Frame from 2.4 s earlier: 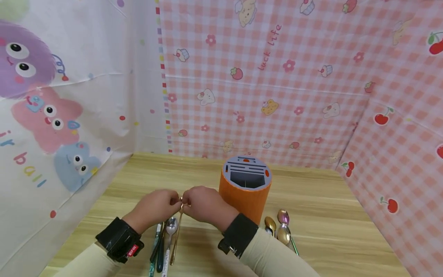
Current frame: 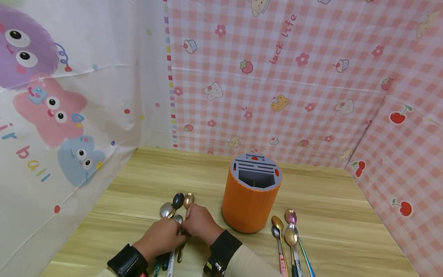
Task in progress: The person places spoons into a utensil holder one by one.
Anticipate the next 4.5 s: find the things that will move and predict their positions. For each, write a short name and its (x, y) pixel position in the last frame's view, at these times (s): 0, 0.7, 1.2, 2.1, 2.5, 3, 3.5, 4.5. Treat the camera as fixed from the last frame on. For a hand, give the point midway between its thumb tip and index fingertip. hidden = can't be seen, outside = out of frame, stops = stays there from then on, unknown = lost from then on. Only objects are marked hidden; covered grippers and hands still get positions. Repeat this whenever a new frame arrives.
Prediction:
copper-gold long spoon: (185, 226) (188, 226) (188, 221) (191, 209) (190, 204) (192, 198) (195, 192) (215, 181)
left hand: (182, 234) (185, 233) (187, 234) (192, 220) (191, 216) (194, 211) (198, 206) (214, 196)
right hand: (187, 219) (191, 214) (194, 199) (194, 186) (193, 182) (195, 176) (199, 170) (216, 159)

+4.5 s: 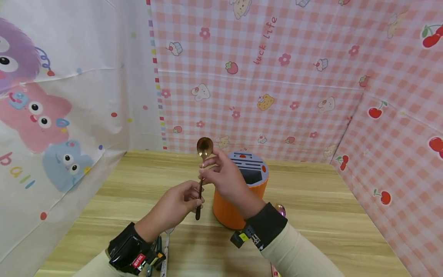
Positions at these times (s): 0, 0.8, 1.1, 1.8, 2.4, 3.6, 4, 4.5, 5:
copper-gold long spoon: (201, 178) (219, 163) (225, 157) (244, 148) (253, 142) (248, 160) (246, 166) (250, 170) (246, 168)
left hand: (203, 194) (219, 182) (225, 176) (243, 165) (251, 157) (244, 168) (244, 168) (243, 167) (238, 162)
right hand: (203, 158) (222, 144) (226, 139) (245, 129) (255, 124) (251, 143) (247, 153) (245, 152) (244, 142)

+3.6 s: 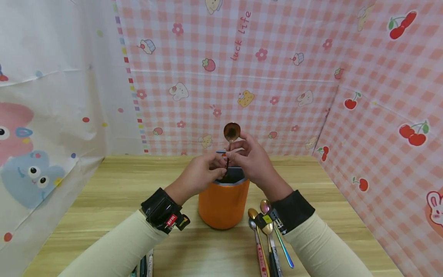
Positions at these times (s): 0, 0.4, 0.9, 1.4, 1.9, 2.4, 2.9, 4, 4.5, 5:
copper-gold long spoon: (228, 159) (227, 166) (231, 169) (225, 166) stops
left hand: (225, 168) (224, 167) (223, 167) (218, 162) (202, 167) (188, 177) (172, 189) (142, 226) (140, 234) (141, 241)
right hand: (230, 142) (227, 152) (225, 151) (222, 141) (200, 155) (184, 168) (168, 183) (153, 222) (149, 231) (148, 236)

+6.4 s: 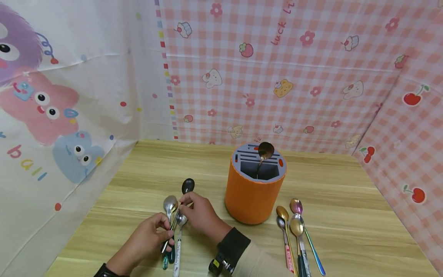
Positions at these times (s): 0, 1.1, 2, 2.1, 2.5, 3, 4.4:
black long spoon: (176, 215) (186, 209) (209, 196) (213, 194) (237, 179) (265, 152) (271, 166)
left hand: (173, 226) (187, 213) (203, 199) (206, 196) (221, 182) (241, 162) (251, 161)
right hand: (181, 201) (191, 181) (207, 165) (210, 162) (227, 147) (250, 123) (257, 140)

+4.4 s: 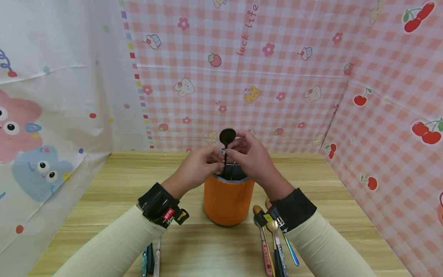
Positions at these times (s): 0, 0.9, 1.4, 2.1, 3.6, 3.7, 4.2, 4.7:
black long spoon: (226, 162) (212, 161) (204, 160) stops
silver spoon with teal patterned handle: (145, 257) (145, 257) (145, 257) (145, 257) (145, 257) (145, 257) (130, 229) (131, 227)
left hand: (223, 162) (218, 161) (204, 167) (188, 177) (156, 227) (155, 229) (151, 235) (145, 235)
right hand: (227, 143) (219, 147) (203, 159) (185, 173) (157, 221) (157, 223) (153, 230) (151, 229)

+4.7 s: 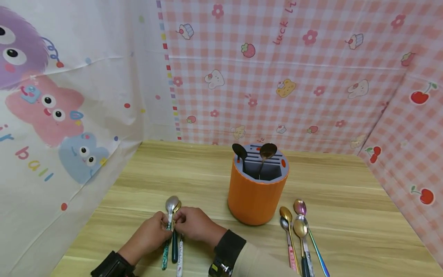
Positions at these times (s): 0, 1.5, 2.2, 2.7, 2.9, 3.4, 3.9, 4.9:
silver spoon with teal patterned handle: (168, 232) (176, 226) (183, 223) (188, 221) (191, 218) (197, 213) (209, 211) (238, 213)
left hand: (171, 225) (181, 225) (188, 219) (194, 213) (197, 210) (204, 201) (213, 198) (225, 201)
right hand: (177, 220) (179, 209) (187, 202) (193, 196) (196, 193) (202, 186) (208, 183) (224, 183)

